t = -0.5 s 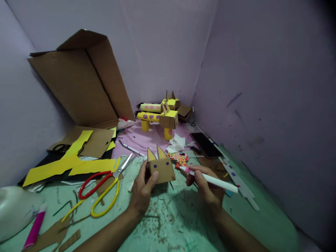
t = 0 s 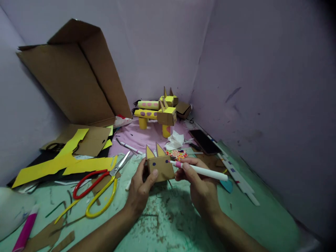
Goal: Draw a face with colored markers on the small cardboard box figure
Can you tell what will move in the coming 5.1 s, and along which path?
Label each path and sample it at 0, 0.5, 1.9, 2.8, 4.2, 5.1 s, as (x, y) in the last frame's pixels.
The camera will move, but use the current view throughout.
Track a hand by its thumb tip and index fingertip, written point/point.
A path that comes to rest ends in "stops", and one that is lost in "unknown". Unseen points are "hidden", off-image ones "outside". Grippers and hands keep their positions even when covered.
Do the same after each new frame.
white marker with pink band: (201, 171) (195, 183) (195, 187) (194, 188) (192, 189) (195, 187)
left hand: (157, 166)/(153, 157) (158, 176)/(153, 158) (160, 179)/(150, 158) stops
right hand: (183, 163)/(179, 164) (172, 173)/(174, 175) (172, 175)/(174, 180) stops

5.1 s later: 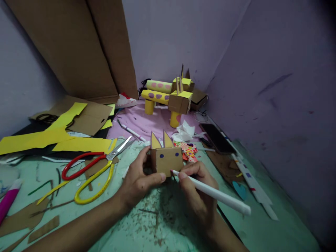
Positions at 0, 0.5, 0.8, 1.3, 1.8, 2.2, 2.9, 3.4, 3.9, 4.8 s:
white marker with pink band: (211, 191) (212, 189) (211, 189) (208, 190) (211, 190) (212, 190) (209, 190) (209, 190) (233, 187) (231, 178)
left hand: (166, 174)/(155, 147) (166, 173)/(156, 148) (166, 173)/(157, 147) (165, 173)/(157, 147) (166, 173)/(155, 147) (166, 173)/(154, 147) (166, 173)/(158, 149) (166, 173)/(155, 147) (164, 174)/(155, 146) (162, 182)/(149, 145)
right hand: (180, 172)/(182, 179) (182, 169)/(184, 176) (181, 169)/(183, 176) (178, 171)/(180, 177) (181, 168)/(183, 175) (182, 169)/(184, 177) (178, 171)/(180, 177) (179, 171)/(180, 176) (203, 163)/(202, 170) (206, 156)/(205, 163)

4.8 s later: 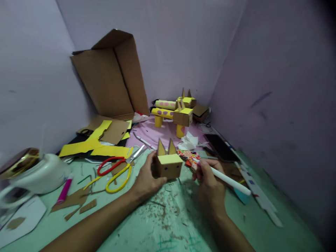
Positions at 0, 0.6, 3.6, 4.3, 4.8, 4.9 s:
white marker with pink band: (223, 177) (221, 178) (270, 190) stops
white marker with red tip: hidden hidden (253, 186) (229, 197) (202, 209) (201, 210)
left hand: (169, 179)/(159, 151) (119, 148)/(120, 151) unknown
right hand: (201, 159)/(202, 165) (196, 160)/(200, 166) (262, 195)/(259, 199) unknown

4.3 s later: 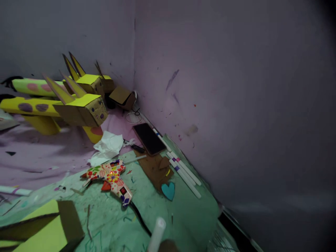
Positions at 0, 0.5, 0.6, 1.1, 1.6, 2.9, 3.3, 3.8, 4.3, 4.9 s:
small cardboard box head with ears: (39, 228) (39, 228) (39, 228) (39, 228) (52, 237) (61, 234) (61, 235) (62, 234) (60, 237) (59, 237)
white marker with red tip: (156, 218) outside outside outside outside outside outside outside outside outside

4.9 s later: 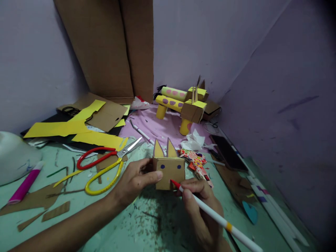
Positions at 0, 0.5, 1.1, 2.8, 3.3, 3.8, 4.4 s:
small cardboard box head with ears: (170, 172) (170, 173) (170, 173) hidden hidden (163, 177) (164, 178)
white marker with red tip: (214, 214) (216, 215) (220, 207) hidden outside outside outside

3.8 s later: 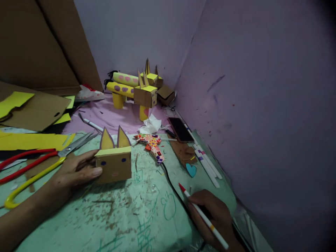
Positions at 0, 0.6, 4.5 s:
right hand: (193, 203)/(189, 203) (190, 217)/(186, 203) (200, 209)/(189, 207)

